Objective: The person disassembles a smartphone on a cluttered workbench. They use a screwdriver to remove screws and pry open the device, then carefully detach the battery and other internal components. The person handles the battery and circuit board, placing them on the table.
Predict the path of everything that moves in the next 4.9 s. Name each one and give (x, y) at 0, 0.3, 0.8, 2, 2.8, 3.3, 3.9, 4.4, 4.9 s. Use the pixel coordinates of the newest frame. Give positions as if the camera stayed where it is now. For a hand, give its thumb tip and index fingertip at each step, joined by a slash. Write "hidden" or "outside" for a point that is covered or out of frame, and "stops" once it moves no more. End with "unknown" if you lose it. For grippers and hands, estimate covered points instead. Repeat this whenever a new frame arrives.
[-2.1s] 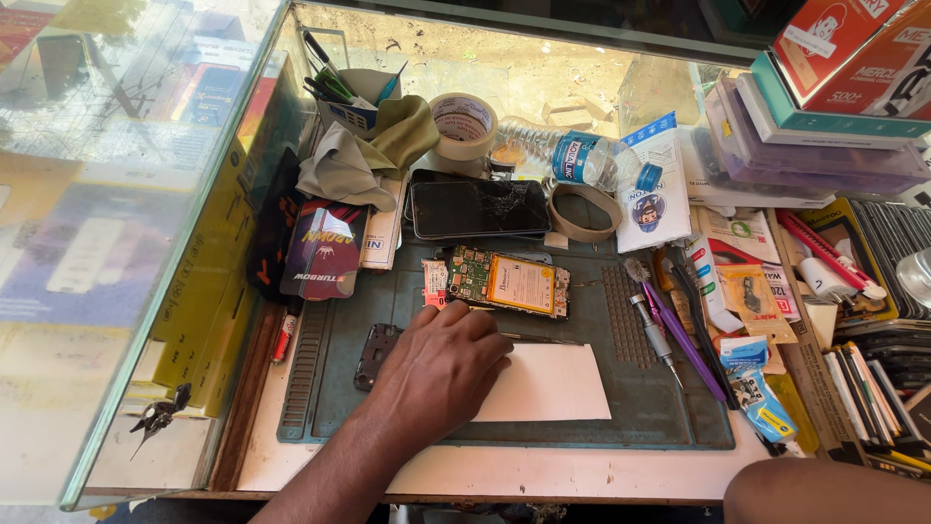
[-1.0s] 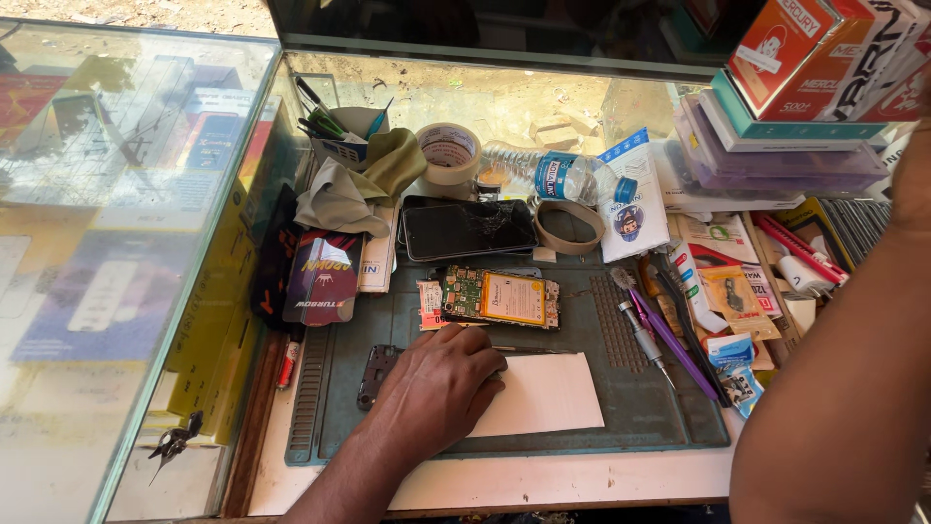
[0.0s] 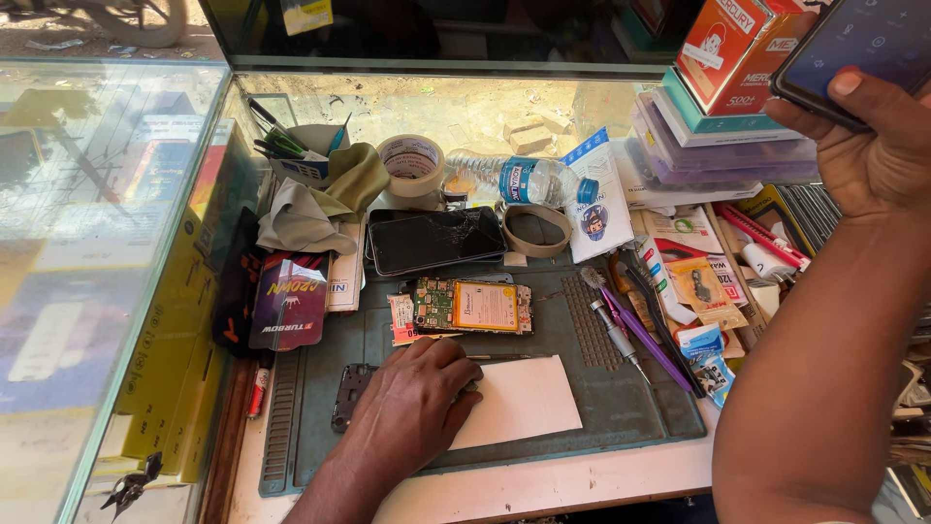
black smartphone with intact screen: (861, 55) (866, 61) (837, 158) (734, 197) stops
left hand: (475, 396)/(469, 379) (475, 394)/(469, 378) (478, 397)/(472, 377) (476, 399)/(472, 374) (475, 400)/(471, 374) (465, 374)/(454, 365) (473, 399)/(453, 347) (494, 364)/(446, 343) (470, 331)/(444, 345)
right hand: (840, 92)/(841, 52) outside/(850, 42) (837, 173)/(857, 133) (738, 202)/(763, 170) (791, 177)/(817, 155) (551, 309)/(547, 298) (540, 342)/(543, 332) (511, 358)/(508, 346) (508, 370)/(499, 354)

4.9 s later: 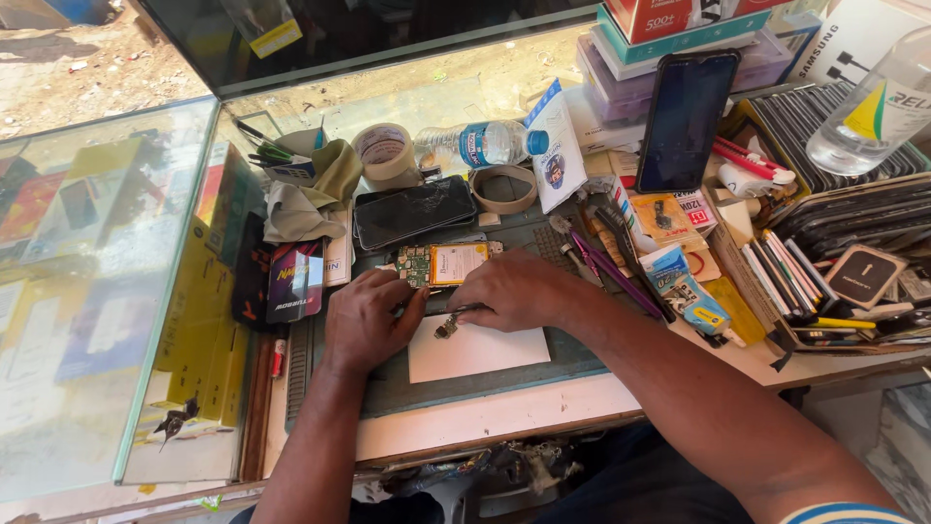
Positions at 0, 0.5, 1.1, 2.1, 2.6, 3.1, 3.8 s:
left hand: (424, 291)/(404, 305) (424, 309)/(407, 312) (426, 338)/(423, 312) (431, 338)/(431, 319) stops
right hand: (466, 323)/(462, 311) (458, 319)/(465, 310) (457, 315)/(461, 308) (462, 324)/(467, 314) (471, 320)/(478, 309) stops

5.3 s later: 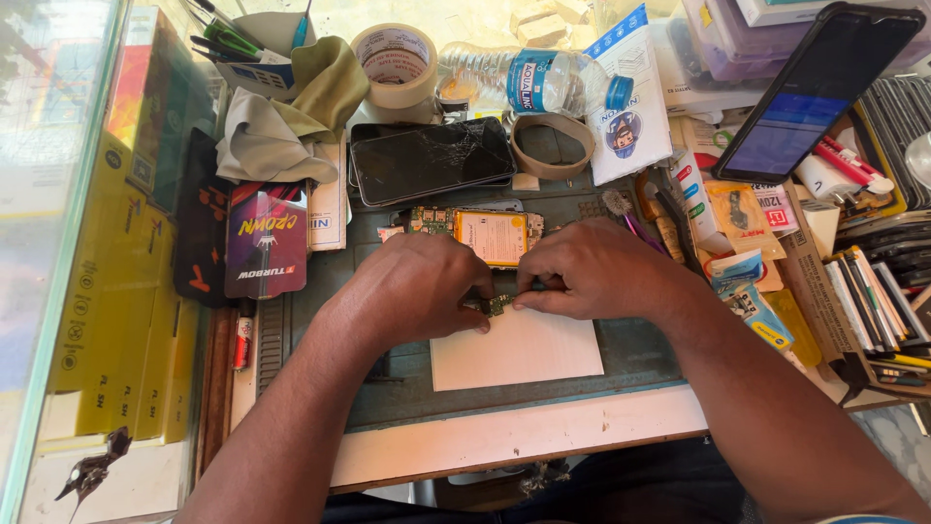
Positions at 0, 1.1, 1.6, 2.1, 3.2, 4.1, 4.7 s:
small green circuit board: (496, 304) (495, 295) (489, 281) (491, 267) (502, 334) (506, 317) (519, 279)
left hand: (479, 330)/(479, 301) (483, 329)/(471, 303) (479, 313)/(460, 298) (472, 288)/(475, 260) (478, 352)/(469, 320) (488, 326)/(483, 309) (494, 293)/(490, 266)
right hand: (523, 311)/(532, 294) (522, 301)/(539, 287) (516, 291)/(535, 280) (528, 269)/(526, 250) (550, 283)/(564, 274) (520, 331)/(520, 313) (530, 290)/(532, 270)

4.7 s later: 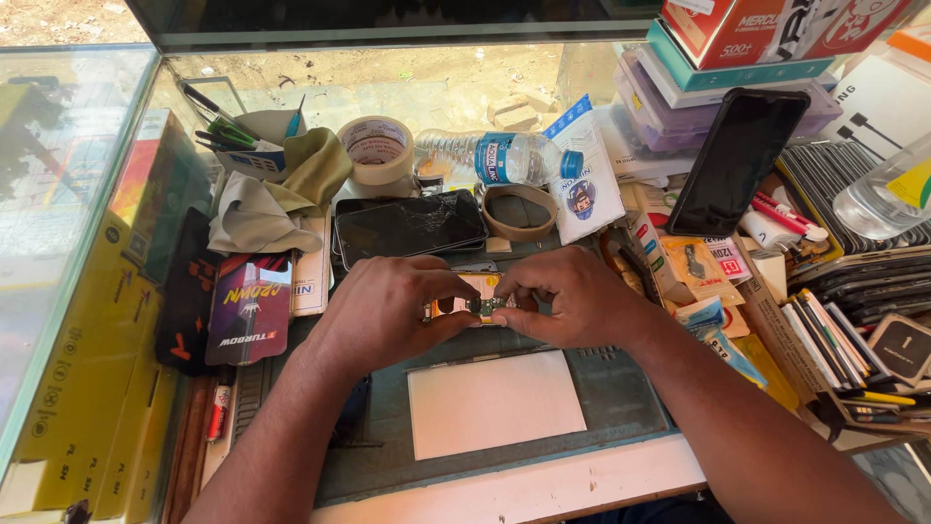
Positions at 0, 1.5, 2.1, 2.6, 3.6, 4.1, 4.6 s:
opened phone with yellow battery: (465, 288) (456, 298) (462, 283) (480, 301) (477, 314) (470, 307) (446, 305)
small green circuit board: (486, 306) (485, 387) stops
left hand: (467, 325)/(463, 301) (452, 347)/(460, 265) (460, 333)/(469, 219) (483, 360)/(492, 240) (501, 398)/(493, 246) (484, 365)/(483, 245) (455, 355)/(465, 241)
right hand: (500, 320)/(502, 303) (513, 349)/(504, 265) (521, 322)/(512, 232) (540, 355)/(526, 242) (538, 359)/(514, 247) (527, 349)/(500, 242) (535, 326)/(532, 284)

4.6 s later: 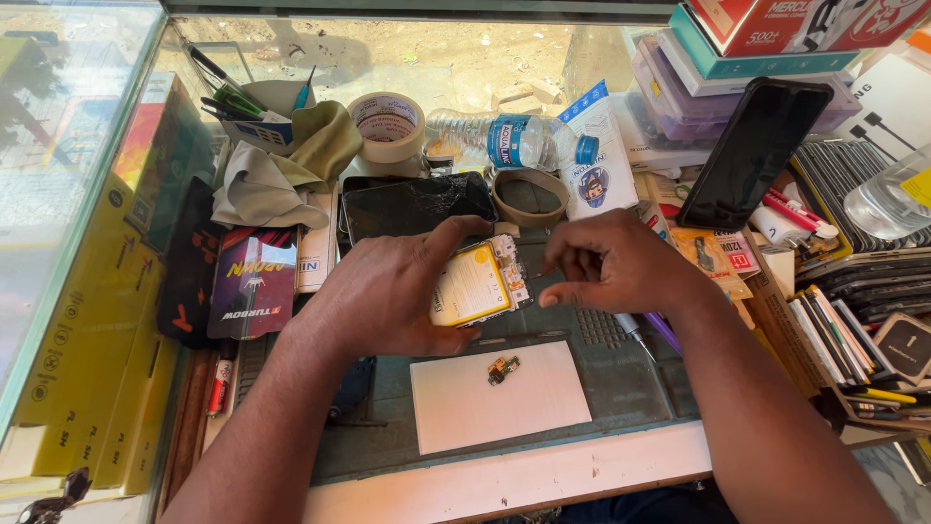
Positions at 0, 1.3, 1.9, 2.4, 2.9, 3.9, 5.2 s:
opened phone with yellow battery: (460, 287) (472, 327) (472, 332) (505, 414) (502, 409) (483, 383) (476, 375)
small green circuit board: (503, 370) (503, 370) (503, 370) (522, 320) (535, 285) (526, 307) (526, 307)
thin metal pry tool: (498, 341) (498, 341) (498, 341) (498, 341) (498, 341) (594, 249) (549, 267)
left hand: (467, 338)/(482, 221) (478, 380)/(494, 287) (475, 386)/(493, 297) (493, 478)/(526, 375) (492, 465)/(530, 375) (483, 439)/(502, 355) (476, 433)/(492, 340)
right hand: (549, 313)/(546, 269) (522, 394)/(502, 349) (545, 334)/(547, 312) (531, 366)/(519, 348) (544, 304)/(530, 281) (582, 294)/(589, 283) (540, 312)/(541, 324)

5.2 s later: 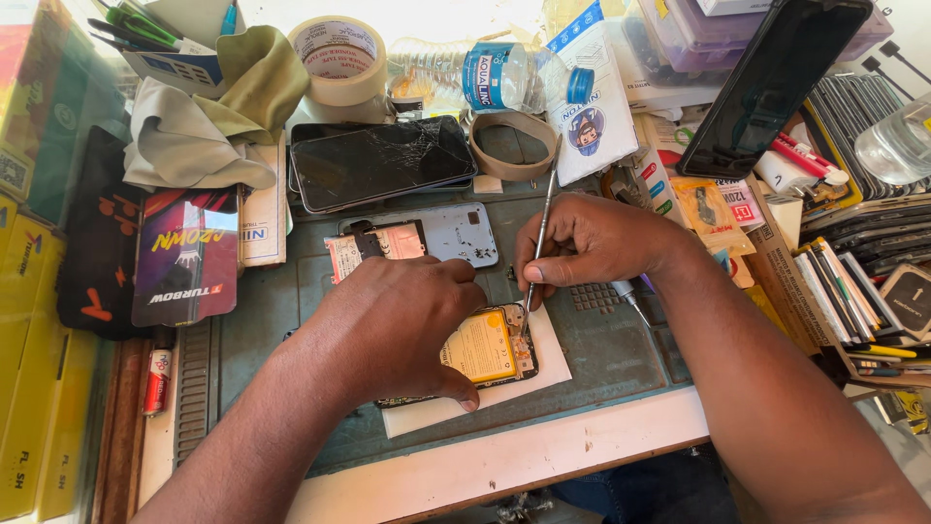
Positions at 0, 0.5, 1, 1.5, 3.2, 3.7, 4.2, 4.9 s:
thin metal pry tool: (543, 226) (542, 228) (541, 233) (541, 233) (541, 246) stops
right hand: (530, 277)/(531, 290) (531, 282)/(529, 292) (530, 286)/(529, 294) (530, 288)/(528, 298) (527, 305)/(523, 313) stops

